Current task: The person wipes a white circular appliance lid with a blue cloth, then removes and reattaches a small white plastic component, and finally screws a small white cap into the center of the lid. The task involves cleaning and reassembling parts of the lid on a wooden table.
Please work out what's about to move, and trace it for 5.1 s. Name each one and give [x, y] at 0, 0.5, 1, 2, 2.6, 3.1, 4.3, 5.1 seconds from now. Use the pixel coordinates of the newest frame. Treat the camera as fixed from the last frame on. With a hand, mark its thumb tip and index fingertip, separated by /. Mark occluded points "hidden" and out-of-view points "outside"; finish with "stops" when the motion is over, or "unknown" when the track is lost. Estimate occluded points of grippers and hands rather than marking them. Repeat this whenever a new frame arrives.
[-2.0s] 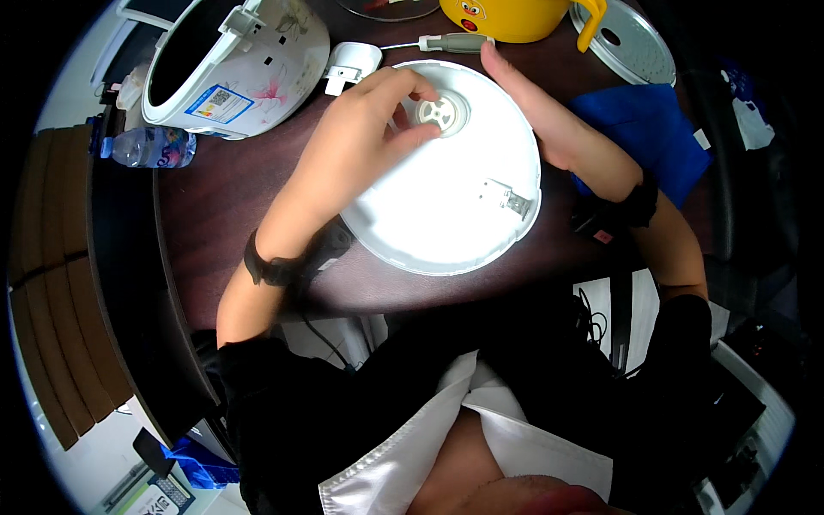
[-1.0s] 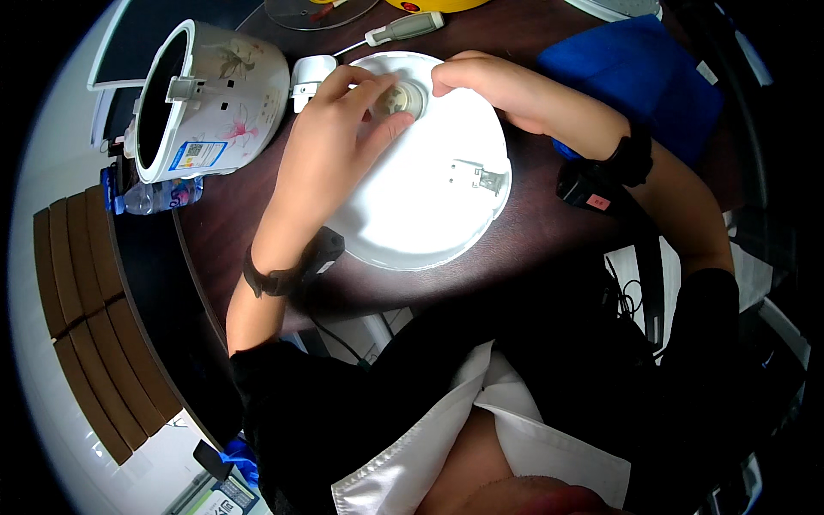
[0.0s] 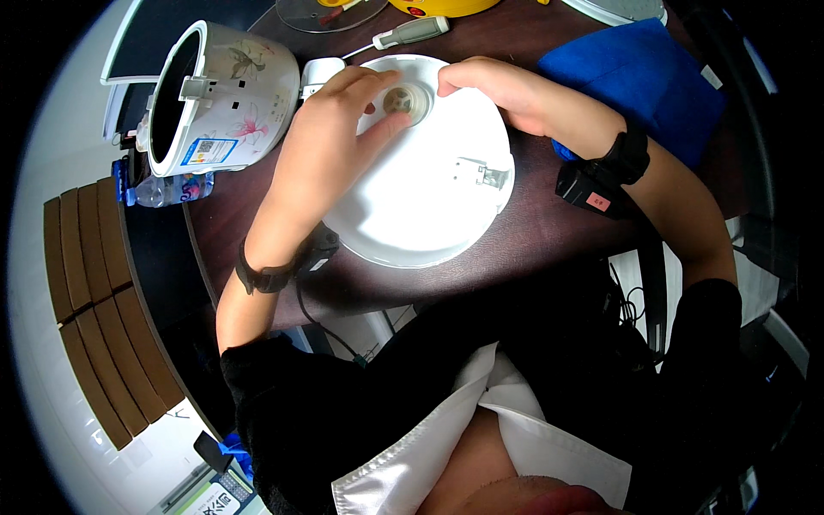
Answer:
white round rice cooker lid: [415, 164] [411, 164] [415, 166] [416, 165] [411, 168] [424, 159] [315, 162] [311, 173]
small white round steam valve cap: [404, 103] [404, 103] [404, 107] [404, 105] [409, 106] [402, 103] [315, 111] [308, 125]
left hand: [404, 117]/[397, 82] [408, 122]/[395, 89] [402, 126]/[393, 95] [408, 117]/[391, 92] [406, 122]/[403, 92] [409, 128]/[392, 81] [319, 170]/[276, 122] [324, 178]/[295, 149]
right hand: [435, 86]/[429, 105] [431, 90]/[430, 108] [431, 91]/[422, 110] [438, 89]/[431, 112] [439, 94]/[439, 104] [420, 74]/[405, 92] [331, 138]/[278, 96] [312, 159]/[270, 115]

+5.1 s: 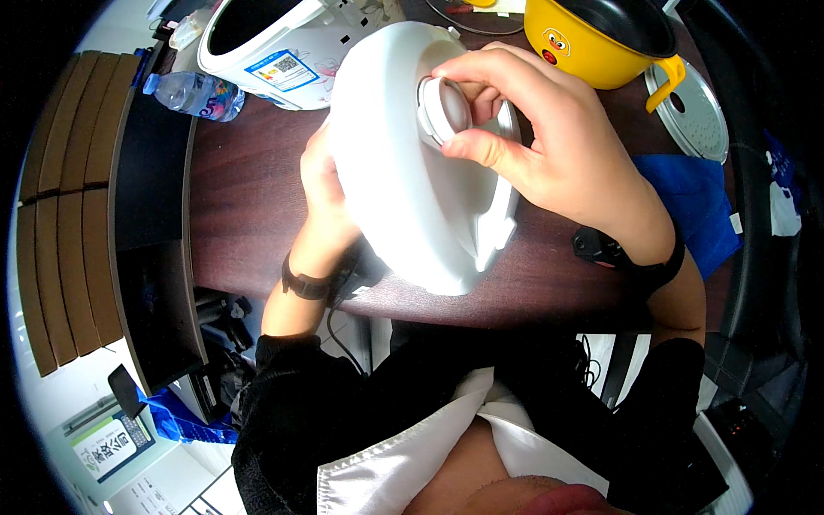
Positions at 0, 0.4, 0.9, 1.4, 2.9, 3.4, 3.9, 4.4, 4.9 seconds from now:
white round rice cooker lid: [418, 160] [420, 163] [424, 171] [419, 168] [417, 168] [500, 156] [571, 174] [570, 161] [579, 168]
small white round steam valve cap: [443, 111] [439, 108] [450, 107] [462, 103] [457, 117] [491, 111] [536, 104] [510, 93] [554, 96]
left hand: [411, 167]/[397, 123] [418, 162]/[393, 108] [453, 176]/[461, 101] [299, 193]/[401, 105] [381, 174]/[390, 126] [461, 121]/[456, 58] [541, 103]/[538, 81] [516, 89]/[505, 76] [542, 110]/[548, 64]
right hand: [447, 151]/[431, 79] [440, 146]/[435, 87] [438, 142]/[459, 102] [447, 125]/[475, 105] [457, 161]/[454, 90] [525, 125]/[502, 50] [596, 124]/[609, 89] [597, 119]/[613, 86] [602, 123]/[619, 88]

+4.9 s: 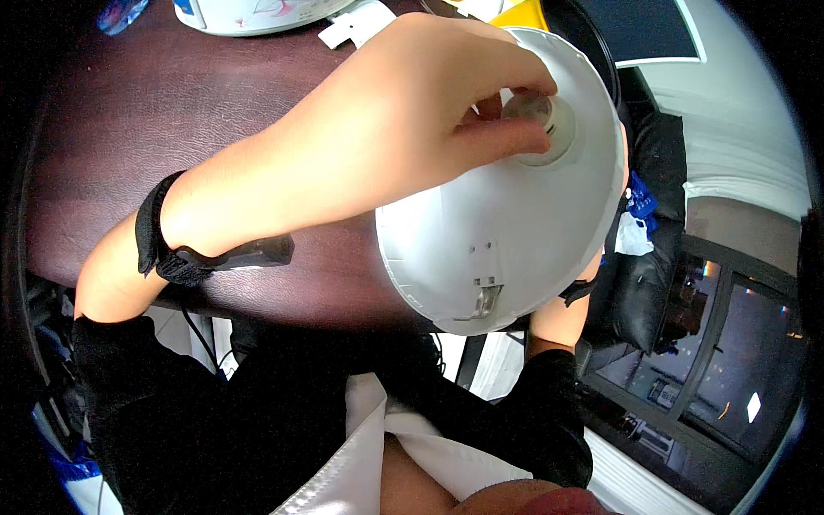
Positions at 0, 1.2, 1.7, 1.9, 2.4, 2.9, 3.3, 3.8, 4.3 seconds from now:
white round rice cooker lid: [505, 188] [470, 194] [478, 198] [480, 199] [493, 202] [487, 198] [488, 207] [484, 198] [492, 192]
small white round steam valve cap: [537, 122] [523, 130] [529, 155] [530, 157] [511, 146] [518, 141] [524, 150] [520, 144] [521, 137]
left hand: [519, 130]/[545, 90] [473, 137]/[489, 72] [480, 168]/[495, 109] [483, 171]/[498, 113] [480, 178]/[501, 122] [496, 171]/[493, 119] [503, 186]/[506, 128] [499, 177]/[508, 116] [505, 164]/[535, 106]
right hand: [525, 147]/[559, 124] [516, 155]/[523, 83] [502, 189]/[528, 118] [502, 185]/[530, 114] [538, 183]/[541, 122] [545, 184]/[551, 119] [544, 195]/[555, 128] [552, 184]/[541, 120] [559, 156]/[526, 104]

